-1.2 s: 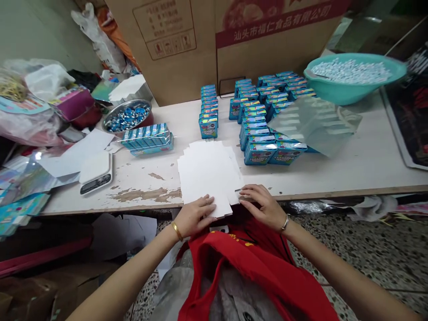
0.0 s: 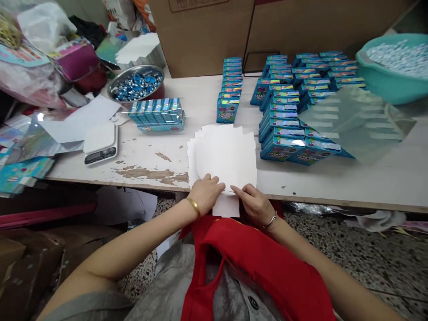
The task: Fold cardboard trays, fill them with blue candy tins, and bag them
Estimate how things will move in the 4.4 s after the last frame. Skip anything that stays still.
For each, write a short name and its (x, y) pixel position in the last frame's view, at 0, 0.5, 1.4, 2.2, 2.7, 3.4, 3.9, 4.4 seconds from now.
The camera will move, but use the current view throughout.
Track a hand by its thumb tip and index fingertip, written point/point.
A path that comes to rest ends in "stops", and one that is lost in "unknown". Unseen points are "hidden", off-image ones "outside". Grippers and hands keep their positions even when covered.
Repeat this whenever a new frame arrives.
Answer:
white and blue cardboard tray: (225, 167) (227, 161) (225, 152) (218, 152) (220, 154) (217, 172) (218, 170) (216, 162)
left hand: (218, 190)/(218, 194) (223, 193)/(225, 194) (220, 194)/(205, 166) (225, 183)/(234, 165) (235, 192)/(237, 182) (209, 160)/(214, 156) (211, 157)/(211, 157) (202, 148)/(207, 148)
right hand: (243, 195)/(229, 188) (241, 205)/(229, 191) (237, 192)/(226, 179) (232, 184)/(226, 180) (242, 166)/(244, 149) (234, 171)/(229, 159) (238, 167)/(233, 165) (236, 149)/(227, 151)

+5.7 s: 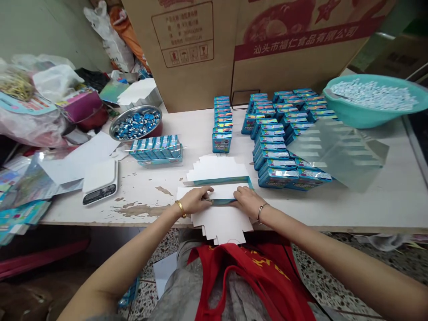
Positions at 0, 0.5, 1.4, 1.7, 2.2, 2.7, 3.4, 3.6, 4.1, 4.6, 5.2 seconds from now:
white and blue cardboard tray: (219, 191) (220, 191) (231, 189) (236, 192) (234, 190) (235, 186) (236, 179) stops
left hand: (211, 204)/(214, 194) (210, 201)/(211, 199) (210, 207)/(216, 204) (229, 220)/(233, 207) (225, 223)/(231, 223) (234, 217)/(232, 219) (232, 204)/(218, 184) (232, 203)/(213, 183) (230, 199)/(223, 191) (231, 197)/(225, 197) (232, 208)/(233, 209)
right hand: (232, 202)/(236, 200) (230, 204)/(237, 205) (235, 219)/(236, 216) (247, 211)/(245, 213) (261, 233)/(247, 210) (252, 225)/(243, 210) (244, 202)/(241, 191) (245, 213)/(242, 198) (244, 209)/(238, 195) (243, 211)/(245, 195) (239, 207)/(238, 211)

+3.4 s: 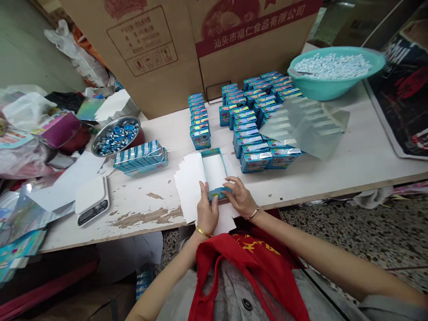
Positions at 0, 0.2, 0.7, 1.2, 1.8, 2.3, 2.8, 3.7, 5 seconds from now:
bunch of three blue candy tins: (200, 136) (200, 136) (200, 136) (200, 136) (200, 136) (200, 136) (200, 136) (197, 130) (218, 139)
left hand: (216, 197)/(200, 181) (215, 196)/(196, 181) (214, 192)/(208, 187) (214, 191)/(210, 192) (217, 201)/(218, 201) (224, 201)/(215, 204) (220, 206)/(227, 202) (200, 144)/(202, 120) (211, 134)/(209, 108)
right hand: (225, 192)/(222, 183) (228, 203)/(222, 190) (228, 199)/(219, 188) (225, 202)/(223, 187) (223, 199)/(223, 202) (224, 184)/(226, 170) (226, 183)/(222, 178) (227, 182)/(229, 165) (225, 182)/(233, 164)

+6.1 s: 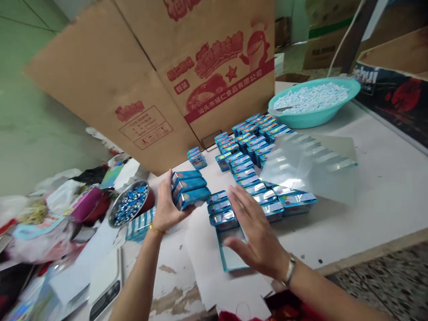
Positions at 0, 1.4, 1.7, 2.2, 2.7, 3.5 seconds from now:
bunch of three blue candy tins: (190, 189) (232, 243) (231, 247) stops
clear plastic bag: (310, 168) (310, 168) (304, 162) (300, 159) (299, 157) (332, 164)
left hand: (195, 206)/(173, 172) (243, 276)/(233, 225) (257, 270)/(254, 228) (287, 268)/(287, 235) (329, 257)/(317, 232) (301, 162)/(291, 179)
right hand: (223, 246)/(226, 199) (272, 207)/(263, 187) (281, 169)/(277, 162) (279, 162)/(275, 161) (283, 158)/(276, 159) (310, 174)/(292, 170)

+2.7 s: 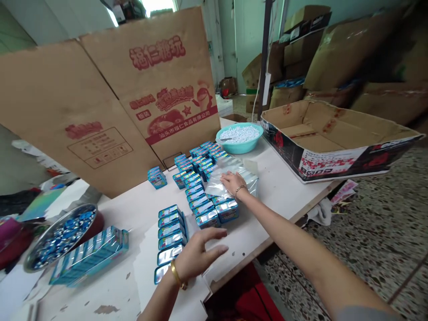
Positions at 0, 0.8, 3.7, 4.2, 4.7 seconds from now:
white and blue cardboard tray: (175, 251) (175, 251) hidden hidden outside
bunch of three blue candy tins: (170, 222) (170, 222) hidden hidden outside
bunch of three blue candy tins: (169, 255) (169, 255) hidden hidden outside
clear plastic bag: (231, 178) (236, 182) hidden (151, 280) (181, 272)
left hand: (228, 245)/(228, 231) (219, 182)/(218, 194) unknown
right hand: (221, 179)/(218, 180) (225, 190)/(220, 188) unknown

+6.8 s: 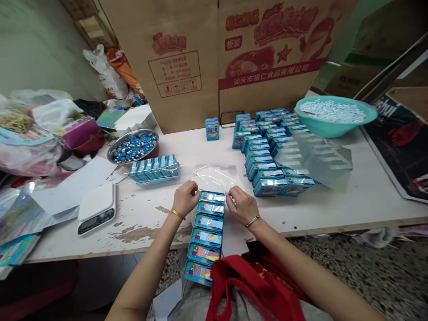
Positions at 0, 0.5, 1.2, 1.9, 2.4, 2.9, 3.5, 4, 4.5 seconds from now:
clear plastic bag: (215, 181) (213, 178) (212, 183) (211, 186) (211, 185) (210, 186) (213, 188) (214, 191) (213, 191)
left hand: (199, 191)/(198, 193) (201, 191)/(201, 197) (196, 200)/(198, 202) (198, 204)/(196, 211) (197, 206)/(196, 212) (197, 205)/(195, 212) (199, 206)/(198, 211) (196, 213)/(197, 211) (193, 223)/(193, 228)
right hand: (228, 193)/(228, 198) (228, 194)/(228, 200) (227, 204)/(228, 210) (226, 207)/(225, 210) (226, 204)/(227, 207) (228, 207)/(228, 213) (230, 211)/(230, 216) (227, 216)/(231, 218) (227, 225)/(230, 228)

